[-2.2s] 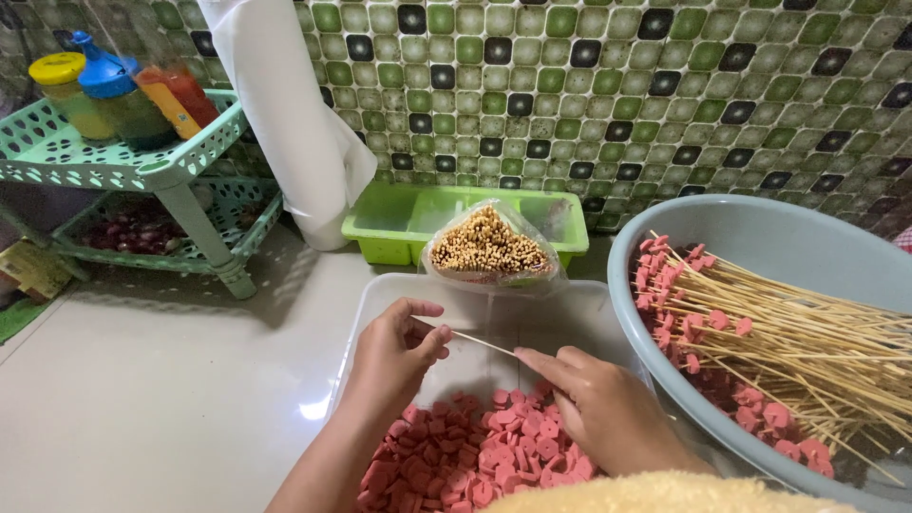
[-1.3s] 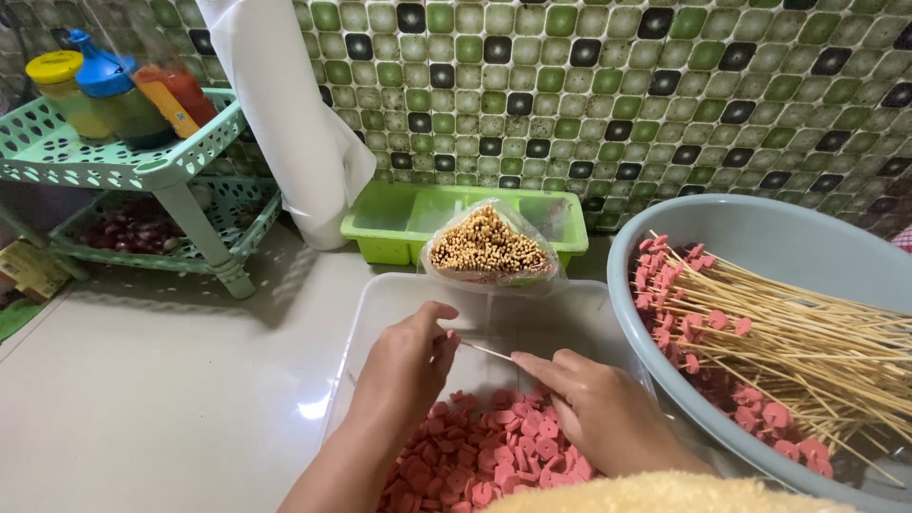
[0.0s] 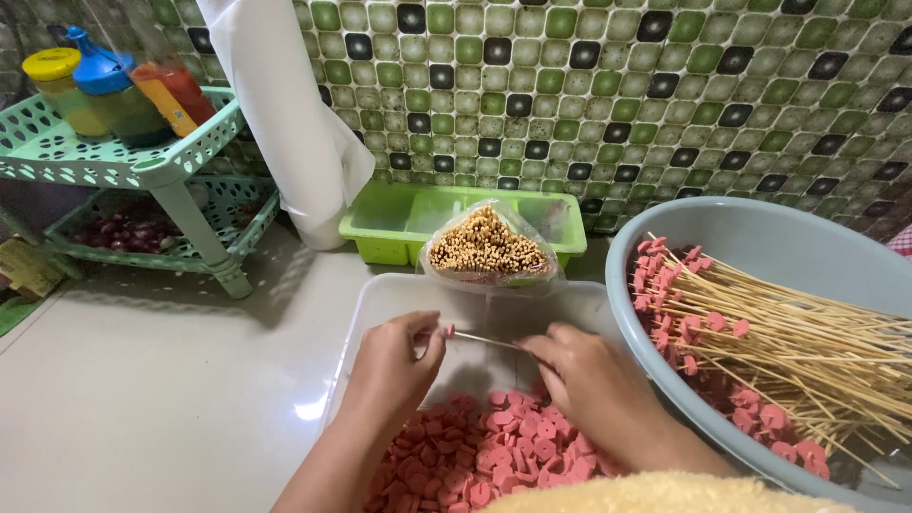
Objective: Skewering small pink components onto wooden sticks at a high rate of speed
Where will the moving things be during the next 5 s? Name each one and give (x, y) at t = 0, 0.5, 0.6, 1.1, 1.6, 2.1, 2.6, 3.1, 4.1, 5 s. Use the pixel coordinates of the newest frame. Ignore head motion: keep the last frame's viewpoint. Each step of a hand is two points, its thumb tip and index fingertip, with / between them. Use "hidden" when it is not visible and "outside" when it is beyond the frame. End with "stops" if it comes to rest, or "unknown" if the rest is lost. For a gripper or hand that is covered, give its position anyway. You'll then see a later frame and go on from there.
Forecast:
wooden skewer: (502, 343) (475, 328) (475, 329) (478, 328) (494, 348) stops
wooden skewer: hidden hidden hidden hidden hidden hidden hidden hidden (549, 326) (522, 360)
small pink disc: (450, 331) (419, 325) (416, 327) (418, 323) (419, 333) (421, 344) (421, 344) (421, 344) hidden hidden
left hand: (440, 340)/(434, 322) (455, 400)/(458, 404) (454, 401)/(455, 405) (469, 435)/(465, 415) (456, 386)/(445, 381) (463, 409)/(457, 398) (438, 398)/(459, 397) (460, 403)/(461, 388) (443, 353)/(475, 341) (426, 333)/(444, 323)
right hand: (546, 366)/(525, 344) (498, 343)/(500, 346) (496, 346)/(494, 341) (507, 354)/(502, 339) (520, 349)/(507, 337) (500, 284)/(482, 270) (512, 258)/(512, 261) (519, 229)/(523, 228) (635, 270)/(621, 255) (580, 378)/(557, 374)

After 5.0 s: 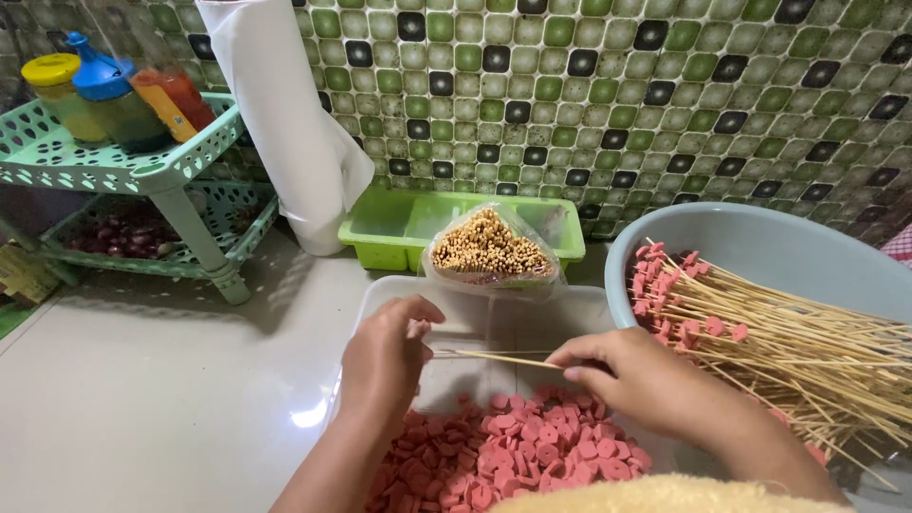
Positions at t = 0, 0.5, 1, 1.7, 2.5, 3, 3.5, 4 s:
wooden skewer: (522, 362) (524, 339) (511, 346) (511, 348) (509, 346) (497, 342) (478, 335) (476, 337)
small pink disc: hidden (433, 340) (437, 321) (437, 323) (441, 317) (433, 319) (407, 329) (413, 329)
left hand: (426, 336)/(444, 326) (439, 325)/(426, 291) (425, 319)/(409, 292) (421, 319)/(410, 292) (425, 324)/(417, 289) (422, 327)/(409, 283) (422, 374)/(442, 377) (427, 388)/(434, 362)
right hand: (579, 379)/(556, 376) (582, 365)/(554, 353) (565, 379)/(535, 363) (574, 383)/(540, 360) (567, 378)/(533, 355) (545, 367)/(514, 344) (513, 351)/(497, 347) (503, 361)/(490, 349)

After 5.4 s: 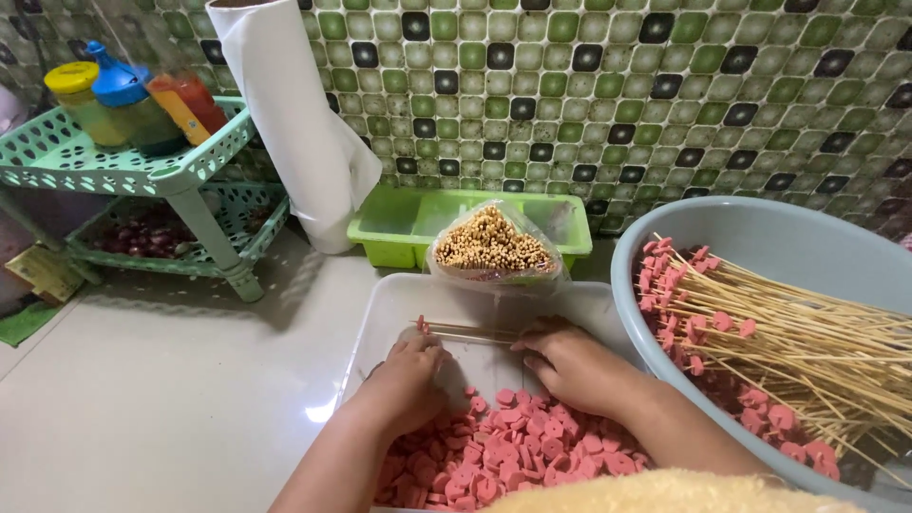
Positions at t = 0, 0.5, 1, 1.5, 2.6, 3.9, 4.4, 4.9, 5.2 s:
wooden skewer: hidden hidden hidden hidden (600, 213) (554, 350) (535, 375) (522, 385) (500, 362)
left hand: (434, 388)/(442, 357) (433, 397)/(443, 362) (437, 383)/(445, 368) (432, 386)/(439, 356) (444, 393)/(445, 363) (486, 367)/(480, 380) (492, 484)/(481, 447) (470, 437)/(482, 426) (472, 406)/(478, 399)
right hand: (530, 362)/(514, 354) (533, 361)/(512, 352) (544, 284)/(526, 268) (540, 260)/(545, 257) (645, 177)/(651, 173) (598, 359)/(584, 341) (599, 397)/(588, 415) (572, 398)/(573, 415) (545, 384)/(538, 391)

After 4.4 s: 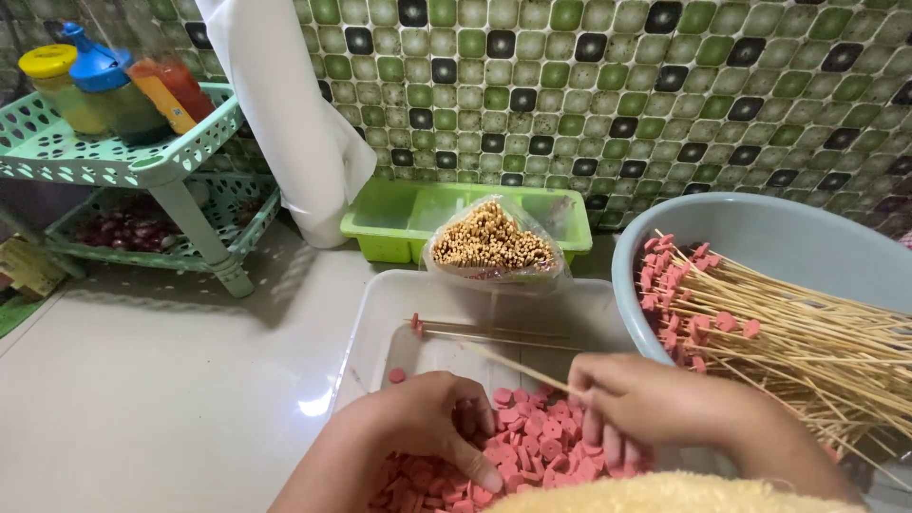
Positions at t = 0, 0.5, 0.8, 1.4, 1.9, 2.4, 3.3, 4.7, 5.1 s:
wooden skewer: (530, 372) (518, 382) (495, 358) (502, 338) (500, 328) (499, 328) (502, 338) (491, 339) (491, 339)
small pink disc: hidden hidden (471, 397) (426, 303) (419, 288) (420, 289) (430, 305) (416, 345) (416, 345)
left hand: (487, 484)/(476, 445) (465, 435)/(476, 424) (467, 404)/(472, 397) (421, 307)/(429, 303) (411, 291)/(419, 289) (413, 295)/(420, 291) (429, 320)/(429, 300) (463, 419)/(466, 409) (458, 419)/(464, 409)
right hand: (596, 394)/(584, 412) (568, 395)/(569, 412) (541, 381)/(534, 388) (554, 382)/(522, 347) (561, 377)/(529, 338) (561, 376)/(528, 338) (555, 376)/(529, 345) (513, 334)/(499, 313) (513, 269)/(511, 243)

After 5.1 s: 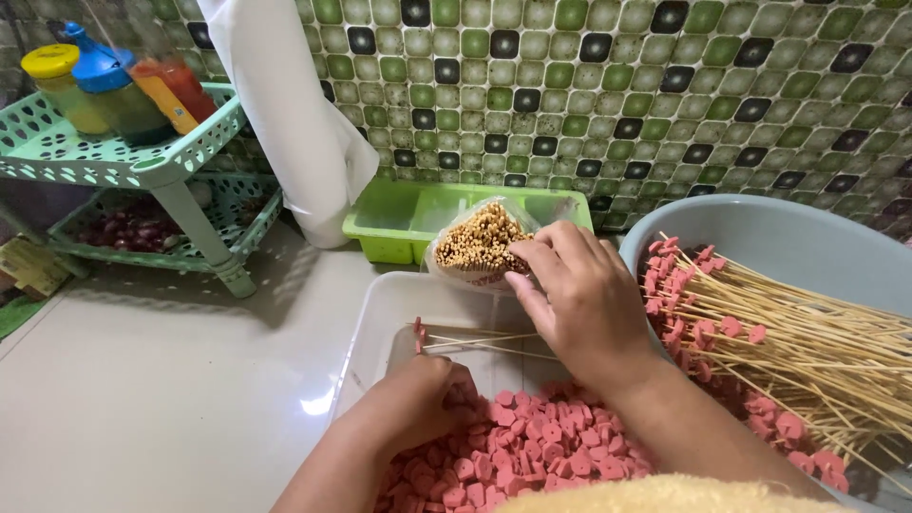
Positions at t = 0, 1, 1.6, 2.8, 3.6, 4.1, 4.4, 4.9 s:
wooden skewer: hidden (609, 210) (631, 352) (549, 380) (509, 338) (504, 341) (507, 347) (522, 348)
left hand: (462, 420)/(467, 410) (454, 402)/(469, 401) (474, 417)/(485, 402) (452, 324)/(461, 298) (436, 319)/(432, 291) (426, 316)/(425, 290) (440, 325)/(433, 293) (434, 335)/(446, 313)
right hand: (518, 270)/(516, 243) (686, 158)/(707, 148) (665, 240)/(640, 229) (582, 392)/(551, 381) (587, 375)/(550, 356) (583, 380)/(551, 362) (581, 384)/(549, 366) (575, 377)/(543, 360)

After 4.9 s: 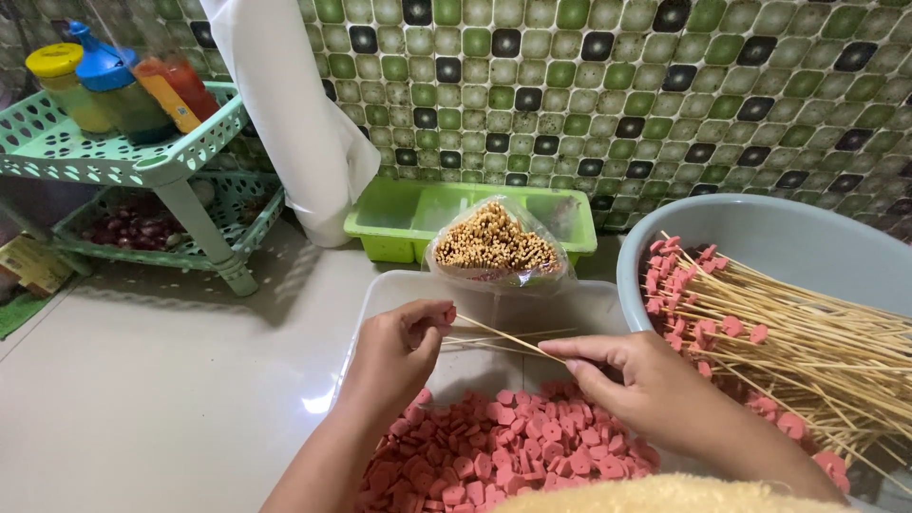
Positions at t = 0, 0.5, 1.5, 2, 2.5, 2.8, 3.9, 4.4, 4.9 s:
wooden skewer: (524, 343) (484, 341) (484, 335) (498, 337) stops
wooden skewer: hidden hidden hidden hidden hidden hidden (630, 291) (535, 368) (523, 433)
small pink disc: (450, 315) (401, 344) (410, 330) (407, 329) (407, 329) (407, 329) hidden hidden hidden
left hand: (436, 333)/(449, 311) (456, 395)/(468, 406) (444, 389)/(446, 368) (436, 389)/(421, 388) (431, 398)/(424, 398) (432, 393)/(430, 398) (448, 367)/(468, 362) (460, 354)/(474, 356) (469, 366)/(482, 361)
right hand: (577, 375)/(545, 358) (561, 350)/(516, 325) (521, 360)/(510, 351) (497, 347)/(479, 344) (520, 259)/(516, 247) (525, 245)/(527, 255) (713, 207)/(714, 164) (607, 367)/(584, 362) (551, 429)/(519, 425)

